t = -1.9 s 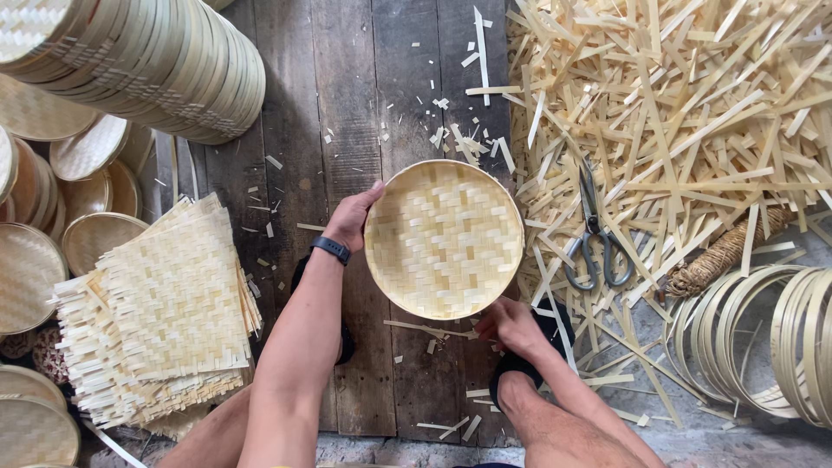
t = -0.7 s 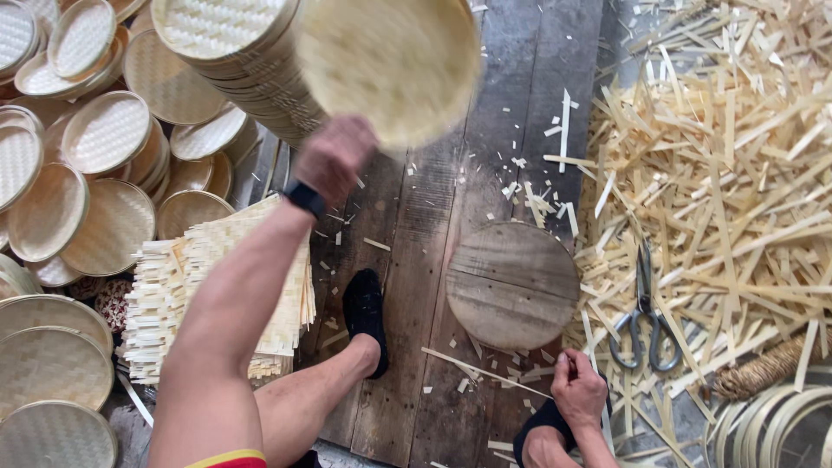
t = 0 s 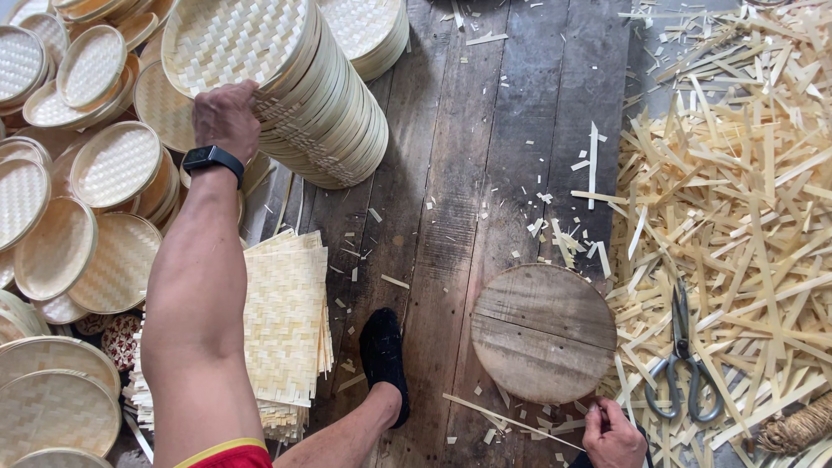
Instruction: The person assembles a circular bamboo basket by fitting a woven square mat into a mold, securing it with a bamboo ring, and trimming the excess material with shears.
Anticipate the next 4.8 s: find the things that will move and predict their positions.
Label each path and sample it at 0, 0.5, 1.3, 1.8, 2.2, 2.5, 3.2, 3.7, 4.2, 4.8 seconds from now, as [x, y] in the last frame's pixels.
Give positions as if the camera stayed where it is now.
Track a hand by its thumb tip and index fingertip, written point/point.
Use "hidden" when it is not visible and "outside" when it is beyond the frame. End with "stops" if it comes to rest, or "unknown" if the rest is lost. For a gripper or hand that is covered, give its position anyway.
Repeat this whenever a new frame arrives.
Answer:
round woven bamboo basket: [237, 36] [233, 37] [239, 58] stops
square woven bamboo mat: [276, 322] [276, 322] [257, 326] [268, 344] [474, 311] [544, 352] [549, 344] [557, 343] [548, 331] [552, 333]
left hand: [242, 97]/[257, 83] [234, 95]/[252, 83] [314, 318]/[309, 321] [266, 337]/[255, 331] [476, 350]/[488, 350] [539, 450]/[562, 424] [475, 340]/[468, 333] [552, 436]/[538, 446] [528, 405]/[529, 406] [555, 446]/[549, 434]
right hand: [592, 407]/[598, 401] [593, 406]/[598, 400] [599, 412]/[602, 407] [598, 416]/[601, 410] [612, 393]/[598, 404] [614, 380]/[617, 373] [623, 381]/[631, 381] [629, 381]/[636, 380] [678, 393]/[688, 389] outside

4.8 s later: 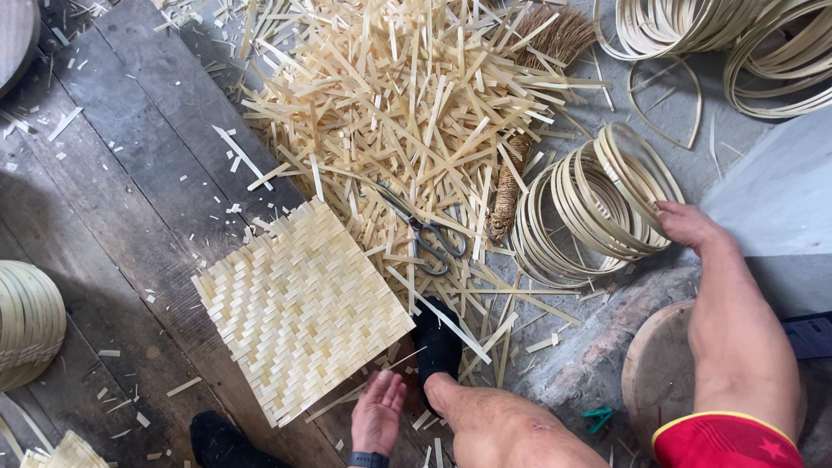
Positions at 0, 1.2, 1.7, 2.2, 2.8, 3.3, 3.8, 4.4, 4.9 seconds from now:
thin bamboo ring: [640, 179] [400, 437] outside [236, 359] [251, 381] [275, 389] [266, 343] [273, 351] [300, 328]
left hand: [381, 378]/[378, 373] [244, 393]/[297, 390] [188, 396]/[260, 430] [111, 433]/[145, 417] [115, 415]/[142, 443] [142, 396]/[161, 422] [171, 400]/[197, 427] [170, 406]/[204, 400] [247, 371]/[238, 367]
right hand: [654, 214]/[652, 200] [298, 392]/[292, 371] [249, 441]/[246, 437] [313, 270]/[300, 294] [313, 277]/[331, 320] [317, 279]/[338, 309] [334, 265]/[342, 302] [326, 284]/[327, 297] [344, 287]/[347, 277]

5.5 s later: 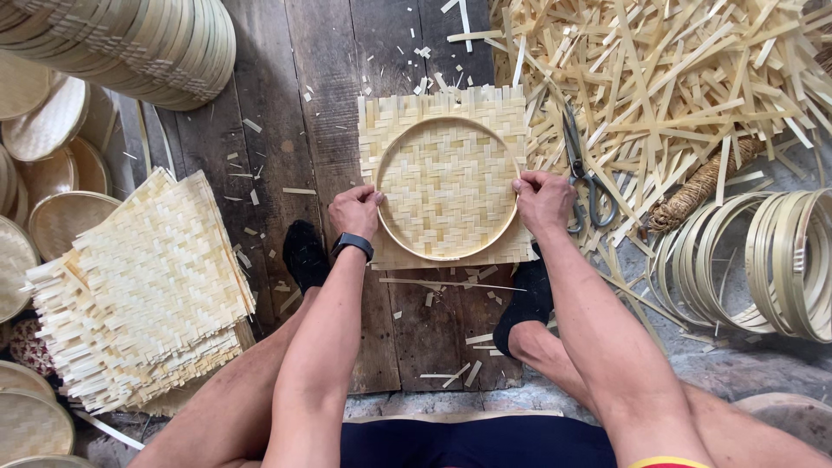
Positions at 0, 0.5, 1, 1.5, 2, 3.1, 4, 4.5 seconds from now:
square woven bamboo mat: [446, 179] [446, 179] [446, 179] [446, 179] [453, 167] [450, 183] [450, 192] [448, 197]
left hand: [379, 194]/[371, 187] [380, 198]/[372, 192] [379, 198]/[372, 194] [393, 156]/[382, 140] [437, 112]/[435, 109] [447, 101]/[437, 122] [432, 90]/[424, 93] [392, 130]/[395, 151]
right hand: [517, 181]/[522, 176] [519, 184]/[525, 178] [516, 181]/[523, 175] [444, 259]/[425, 181] [440, 250]/[424, 199] [459, 105]/[459, 105] [439, 94]/[452, 101] [419, 113]/[438, 128]

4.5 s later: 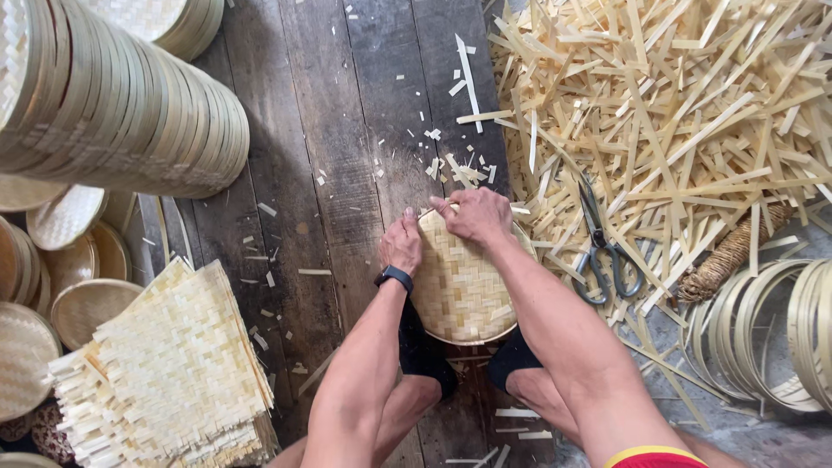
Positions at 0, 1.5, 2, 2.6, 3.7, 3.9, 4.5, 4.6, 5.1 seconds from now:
round wooden mold: hidden [474, 262] [482, 278] [475, 265] [482, 282] [479, 280] [485, 285] [486, 287] [488, 295]
square woven bamboo mat: [465, 273] [465, 274] [472, 271] [459, 252] [471, 269] [469, 267] [469, 279] [470, 280] [468, 289]
thin bamboo ring: [471, 273] [475, 288] [482, 285] [475, 268] [484, 283] [480, 281] [485, 286] [485, 288] [488, 296]
large metal shears: [599, 242] [599, 242] [593, 246] [622, 272] [557, 268] [557, 271] [555, 262] [547, 253] [545, 253]
left hand: [408, 211]/[412, 226] [363, 260]/[390, 264] [486, 283]/[421, 255] [507, 303]/[474, 239] [532, 302]/[464, 257] [519, 296]/[463, 252] [512, 318]/[491, 253] [509, 322]/[493, 256] [492, 339]/[509, 270]
right hand: [435, 200]/[454, 209] [600, 256]/[572, 245] [590, 288]/[601, 279] [630, 315]/[629, 299] [559, 297]/[584, 276] [566, 288]/[591, 281] [563, 279]/[594, 269] [558, 276]/[587, 265] [574, 267]/[585, 260]

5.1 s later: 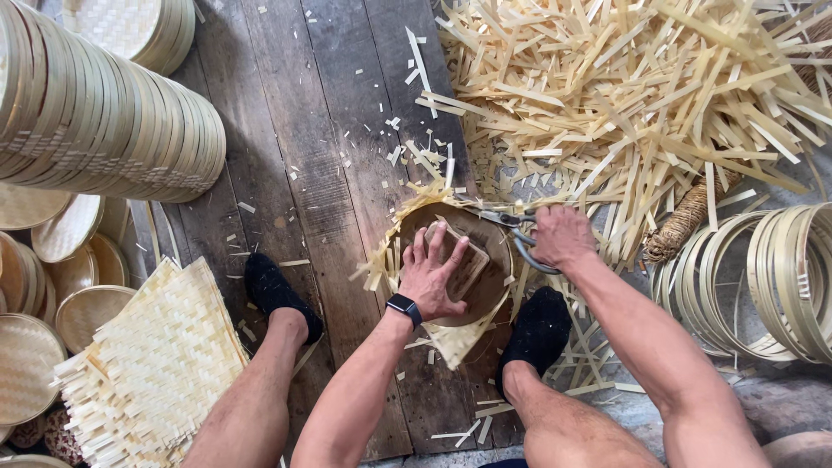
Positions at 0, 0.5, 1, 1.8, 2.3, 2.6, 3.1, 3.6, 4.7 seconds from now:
left hand: [459, 306]/[466, 236] [487, 275]/[447, 224] [471, 299]/[463, 236] [480, 296]/[438, 224] [462, 313]/[459, 231] [449, 320]/[472, 238] [475, 288]/[412, 234] [469, 304]/[430, 229] [469, 303]/[448, 244]
right hand: [541, 233]/[552, 224] [534, 233]/[553, 230] [541, 236]/[555, 234] [537, 240]/[549, 226] [550, 224]/[551, 228] [544, 225]/[544, 223] [541, 237]/[552, 229] [524, 241]/[539, 236] [546, 232]/[555, 233]

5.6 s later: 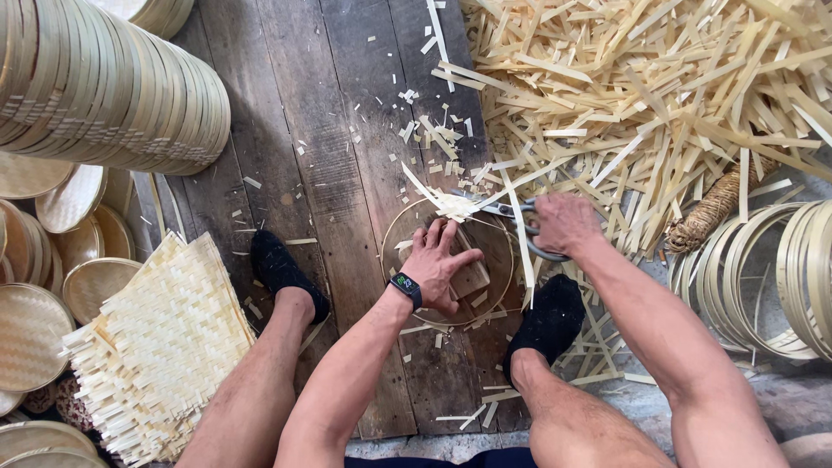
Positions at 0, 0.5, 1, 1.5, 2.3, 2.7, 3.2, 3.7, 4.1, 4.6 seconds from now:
round wooden mold: [447, 261] [446, 261] [451, 265] [451, 265] [451, 251] [453, 250] [450, 243] [465, 225] [471, 227] [511, 238]
square woven bamboo mat: [447, 260] [446, 261] [451, 265] [451, 265] [452, 254] [453, 250] [450, 243] [453, 221] [459, 220] [432, 223]
thin bamboo ring: [447, 261] [446, 260] [453, 265] [450, 264] [452, 254] [452, 250] [449, 244] [456, 224] [462, 222] [431, 224]
large metal shears: [512, 211] [639, 157] [614, 185] stops
left hand: [450, 309]/[480, 253] [473, 256]/[462, 209] [483, 206]/[467, 201] [406, 195]/[402, 193] [383, 248]/[395, 254] [407, 276]/[412, 281] [428, 290]/[430, 289] [431, 268]/[415, 230] [430, 251]/[423, 225] [378, 237]/[381, 208]
right hand: [545, 226]/[551, 217] [616, 178]/[670, 172] [510, 250]/[516, 249] [508, 255]/[521, 248] [518, 265]/[509, 268] [505, 275]/[503, 278] [503, 270]/[501, 275] [465, 254]/[501, 205] [476, 254]/[489, 217] [552, 250]/[519, 240]

